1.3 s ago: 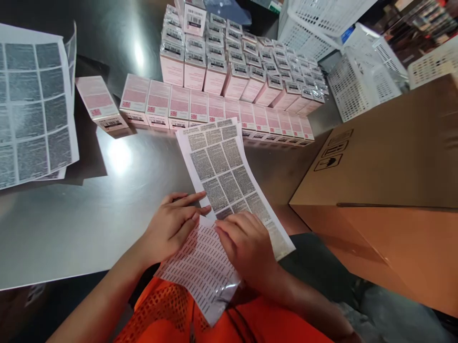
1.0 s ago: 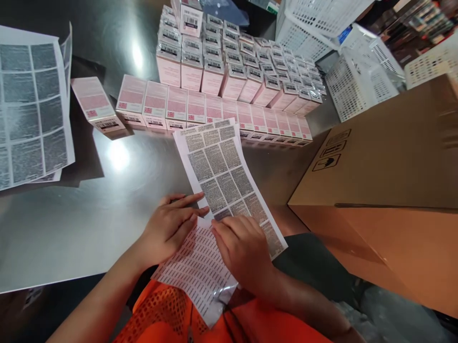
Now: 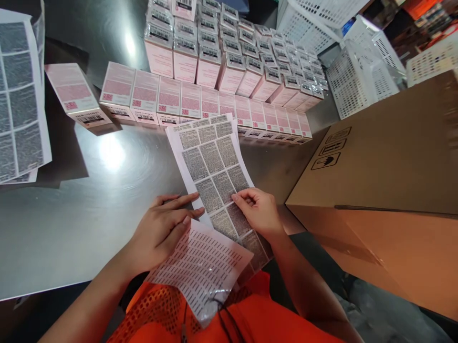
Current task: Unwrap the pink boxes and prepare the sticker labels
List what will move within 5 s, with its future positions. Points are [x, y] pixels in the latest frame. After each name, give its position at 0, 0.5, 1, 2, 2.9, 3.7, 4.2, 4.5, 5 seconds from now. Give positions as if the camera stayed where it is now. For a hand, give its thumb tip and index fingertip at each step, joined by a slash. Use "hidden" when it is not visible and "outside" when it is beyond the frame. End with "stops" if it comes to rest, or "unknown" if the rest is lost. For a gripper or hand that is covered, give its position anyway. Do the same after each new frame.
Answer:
white sheet of small stickers: [202, 269] [202, 268] [199, 268] [199, 236] [185, 244] [191, 273] [179, 272] [185, 270] [189, 257]
large sheet of gray text labels: [217, 189] [217, 188] [220, 182] [227, 192] [223, 197] [222, 175] stops
left hand: [189, 219]/[202, 223] [189, 217]/[202, 221] [189, 218]/[203, 220] [180, 205]/[180, 204] [131, 238]/[137, 224] [140, 214]/[145, 216] [132, 235]/[96, 204] [138, 240]/[122, 215] [155, 252]/[146, 234]
right hand: [234, 195]/[234, 201] [233, 196]/[234, 202] [224, 218]/[222, 211] [243, 240]/[261, 204] [242, 277]/[243, 229] [258, 236]/[263, 195] [226, 243]/[228, 195] [221, 240]/[212, 217] [215, 239]/[212, 219]

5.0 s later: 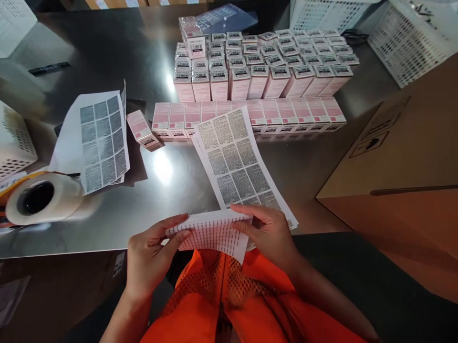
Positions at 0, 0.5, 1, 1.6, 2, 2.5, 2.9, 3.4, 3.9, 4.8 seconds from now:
white sheet of small stickers: [211, 234] [207, 243] [203, 264] [197, 267] [199, 267] [199, 260] [204, 257] [208, 249] [210, 248] [205, 254]
left hand: [187, 228]/[182, 216] [190, 230]/[190, 215] [210, 234]/[204, 249] [211, 230]/[201, 244] [214, 231]/[204, 244] [213, 227]/[207, 241] [220, 231]/[223, 235] [220, 230]/[223, 232] [220, 228]/[222, 232] [218, 229]/[220, 230]
right hand: [231, 222]/[228, 205] [223, 228]/[219, 231] [230, 235]/[227, 238] [237, 232]/[231, 236] [235, 231]/[227, 225] [240, 232]/[236, 232] [260, 170]/[279, 158] [253, 159]/[265, 148] [252, 161]/[264, 149] [231, 197]/[237, 206]

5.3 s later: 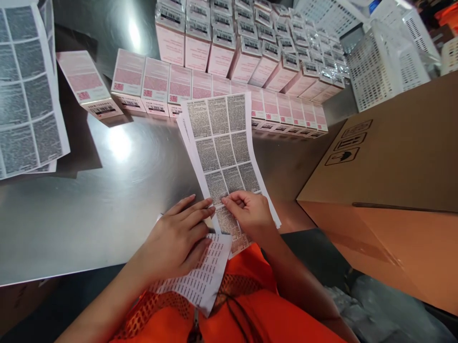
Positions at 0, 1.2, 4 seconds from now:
white sheet of small stickers: [191, 269] [191, 270] [180, 250]
large sheet of gray text labels: [227, 169] [230, 168] [235, 184]
left hand: [207, 237]/[208, 238] [203, 235]/[212, 231] [197, 208]/[208, 206]
right hand: [224, 199]/[225, 207] [222, 235]/[216, 228] [273, 187]/[283, 173]

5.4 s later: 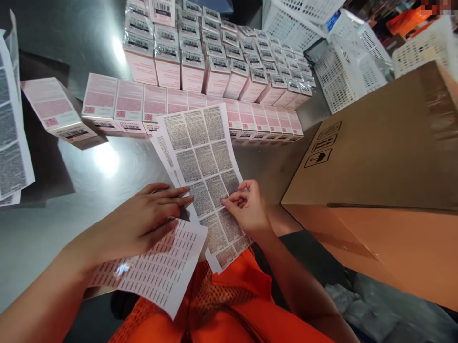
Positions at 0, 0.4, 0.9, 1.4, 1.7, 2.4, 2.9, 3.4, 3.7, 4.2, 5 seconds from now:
white sheet of small stickers: [154, 262] [151, 263] [153, 260] [153, 262] [155, 258] [145, 256] [153, 245] stops
large sheet of gray text labels: [208, 178] [209, 180] [209, 178] [211, 178] [208, 179] [207, 176] [203, 172] [202, 170] stops
left hand: [177, 221]/[178, 225] [177, 221]/[180, 224] [176, 221]/[180, 223] [177, 220]/[180, 221] [177, 219]/[182, 221] [176, 218]/[185, 216] [173, 209]/[184, 202] [175, 208]/[183, 203] [173, 209]/[182, 205] stops
right hand: [224, 201]/[238, 191] [240, 192]/[247, 187] [238, 192]/[240, 200] [238, 194]/[255, 188] [216, 219]/[215, 210] [188, 221]/[187, 229] [230, 232]/[230, 228] [221, 234]/[228, 221] [221, 232]/[229, 220] [222, 230]/[235, 214] [236, 220]/[238, 228]

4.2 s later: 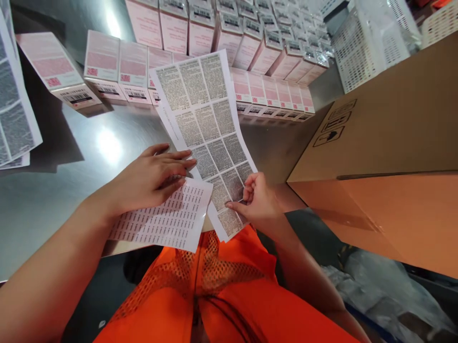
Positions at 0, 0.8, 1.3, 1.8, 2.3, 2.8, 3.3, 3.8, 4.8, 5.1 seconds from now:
left hand: [184, 180]/[190, 179] [184, 179]/[190, 180] [183, 181]/[188, 182] [180, 180]/[187, 177] [179, 178]/[185, 178] [179, 179]/[186, 177] [180, 180]/[185, 179] [179, 181]/[186, 179] [180, 179]/[184, 178] [179, 176]/[181, 175]
right hand: [230, 203]/[243, 189] [243, 195]/[245, 202] [235, 190]/[242, 186] [202, 187]/[197, 177] [195, 181]/[194, 187] [199, 178]/[194, 178] [260, 185]/[282, 178] [260, 185]/[277, 179] [265, 199]/[273, 194] [256, 214]/[257, 224]

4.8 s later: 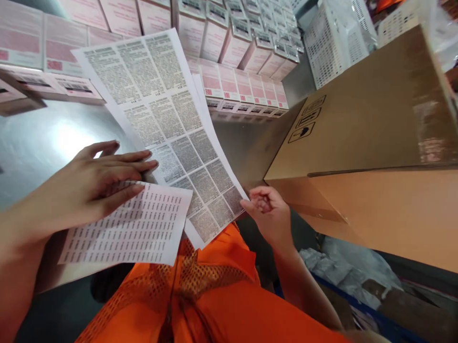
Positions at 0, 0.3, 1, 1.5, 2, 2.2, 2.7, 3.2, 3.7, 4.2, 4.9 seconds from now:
white sheet of small stickers: [127, 222] [127, 221] [126, 221] [129, 224] [120, 228] [121, 228] [121, 230] [121, 230] [121, 230] [121, 230] [126, 234]
large sheet of gray text labels: [176, 140] [173, 138] [172, 137] [171, 137] [167, 134] [170, 136] stops
left hand: [139, 187]/[148, 185] [137, 185]/[144, 182] [139, 187]/[146, 182] [139, 184]/[146, 182] [135, 185]/[149, 181] [137, 186]/[145, 184] [136, 186]/[142, 189] [133, 187]/[140, 187] [133, 187]/[140, 187] [133, 187]/[142, 187] [134, 187]/[135, 195]
right hand: [239, 199]/[248, 193] [232, 215]/[233, 225] [229, 215]/[231, 225] [218, 203]/[221, 198] [157, 184]/[149, 185] [148, 187]/[151, 196] [216, 192]/[212, 192] [246, 206]/[244, 212] [244, 206]/[241, 215] [243, 206]/[243, 214] [213, 153]/[237, 132]

